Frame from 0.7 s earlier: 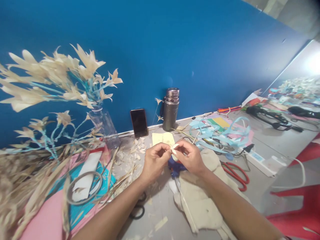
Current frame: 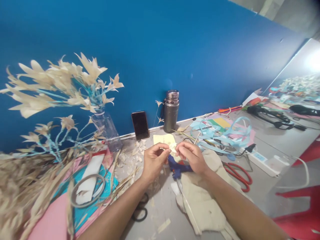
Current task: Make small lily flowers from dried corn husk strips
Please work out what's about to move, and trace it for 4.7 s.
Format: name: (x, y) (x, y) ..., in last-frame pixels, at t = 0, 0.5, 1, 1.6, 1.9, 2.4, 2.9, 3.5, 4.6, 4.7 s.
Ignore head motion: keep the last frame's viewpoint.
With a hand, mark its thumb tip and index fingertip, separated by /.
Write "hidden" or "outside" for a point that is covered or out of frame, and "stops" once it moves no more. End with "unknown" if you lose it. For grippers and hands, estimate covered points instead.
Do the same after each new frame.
left hand: (171, 149)/(169, 150) (171, 150)/(168, 151) (174, 150)/(170, 151) (174, 152)/(173, 153) (173, 151)/(169, 151) (172, 151)/(167, 152) (175, 153)/(170, 153) (176, 154)/(170, 154) (172, 152)/(169, 153) (171, 152)/(168, 152)
right hand: (179, 147)/(176, 153) (180, 143)/(175, 152) (173, 151)/(175, 152) stops

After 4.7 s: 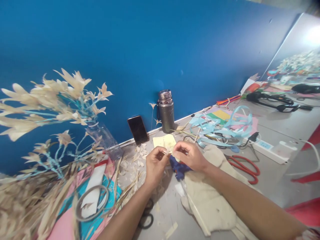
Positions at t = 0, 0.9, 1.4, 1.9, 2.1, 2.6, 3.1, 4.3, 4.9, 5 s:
small corn husk flower: (170, 153) (171, 151) (171, 152) (181, 148) (183, 145) (176, 154) (164, 174) (125, 197) (111, 195) (108, 194)
left hand: (170, 153)/(167, 154) (170, 153)/(170, 154) (171, 153)/(171, 154) (158, 150)/(154, 151) (154, 147)/(153, 145) (145, 167)/(146, 176) (155, 188)/(156, 184) (127, 202)/(128, 206) (114, 198)/(114, 203) (110, 195)/(110, 202)
right hand: (173, 153)/(175, 155) (174, 149)/(176, 153) (175, 149)/(176, 153) (179, 147)/(177, 149) (183, 144)/(180, 145) (176, 152)/(177, 156) (165, 173)/(168, 179) (155, 164)/(155, 166) (142, 156)/(146, 159) (138, 158)/(145, 162)

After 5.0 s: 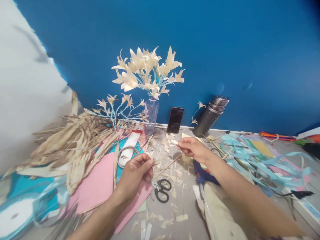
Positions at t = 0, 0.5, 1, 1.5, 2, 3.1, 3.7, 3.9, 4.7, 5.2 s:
small corn husk flower: (153, 158) (177, 170) (186, 169) (182, 171) (184, 172) (183, 176) (184, 179) (184, 179) (179, 172) (184, 182)
corn husk petal: (174, 142) (185, 178) (192, 182) (189, 179) (190, 184) (192, 187) (193, 192) (194, 191) (189, 186) (186, 191)
left hand: (155, 160)/(151, 165) (181, 167)/(175, 171) (192, 175)/(186, 176) (190, 177)/(183, 177) (191, 179)/(185, 181) (192, 183)/(182, 181) (194, 187)/(183, 185) (192, 186)/(183, 185) (188, 179)/(180, 180) (189, 185)/(183, 185)
right hand: (177, 144)/(179, 150) (186, 181)/(186, 185) (193, 180)/(194, 186) (191, 179)/(192, 186) (193, 182)/(194, 190) (190, 193)/(189, 190) (205, 184)/(200, 195) (205, 186)/(194, 193) (191, 186)/(192, 184) (188, 195)/(184, 170)

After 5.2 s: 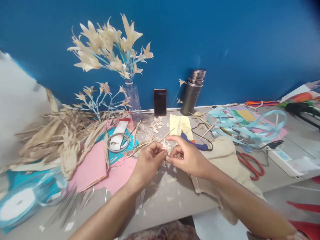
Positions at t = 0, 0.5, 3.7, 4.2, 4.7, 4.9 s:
small corn husk flower: (165, 150) (165, 133) (176, 116) (176, 116) stops
left hand: (168, 151)/(164, 153) (166, 128)/(162, 129) (180, 117)/(176, 118) (181, 116)/(176, 117) (181, 115)/(176, 116) (181, 113)/(176, 115)
right hand: (170, 160)/(165, 141) (198, 147)/(195, 143) unknown

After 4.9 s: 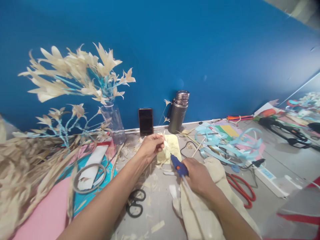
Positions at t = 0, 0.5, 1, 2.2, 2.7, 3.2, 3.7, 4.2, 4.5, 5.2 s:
small corn husk flower: (163, 139) (175, 139) (173, 136) (177, 143) (178, 142) (178, 143) (179, 144) (176, 144) (177, 144) (182, 143)
blue hot glue gun: (179, 167) (178, 175) stops
left hand: (168, 138)/(163, 139) (178, 143)/(175, 143) (176, 141)/(174, 142) (179, 146)/(176, 142) (179, 145)/(176, 143) (179, 147)/(177, 146) (178, 146)/(176, 148) (178, 146)/(175, 146) (178, 146)/(175, 147) (182, 151)/(177, 139)
right hand: (182, 171)/(182, 170) (182, 146)/(182, 152) (185, 138)/(184, 139) (182, 141)/(182, 143) (181, 142)/(180, 144) (180, 143)/(179, 145) (183, 142)/(180, 144) (181, 145)/(178, 147) (181, 146)/(177, 147) (183, 142)/(183, 146)

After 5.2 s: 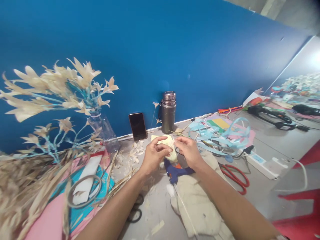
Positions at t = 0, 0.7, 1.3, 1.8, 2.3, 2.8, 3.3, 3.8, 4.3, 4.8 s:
small corn husk flower: (173, 142) (184, 138) (169, 153) (155, 171) (157, 172) (157, 167) (154, 172) (147, 171) (138, 166) (122, 175)
left hand: (173, 150)/(168, 140) (151, 136)/(149, 143) (151, 166)/(151, 168) (134, 180)/(132, 192) (140, 185)/(140, 185) (130, 175)/(123, 194) (143, 172)/(143, 172) (144, 169)/(141, 174) (136, 164)/(133, 171) (120, 171)/(114, 183)
right hand: (174, 141)/(174, 145) (183, 138)/(185, 139) (169, 153)/(169, 153) (157, 172)/(157, 174) (158, 169)/(159, 171) (160, 163)/(159, 165) (158, 168)/(157, 171) (161, 163)/(157, 164) (159, 169)/(158, 174) (161, 161)/(164, 168)

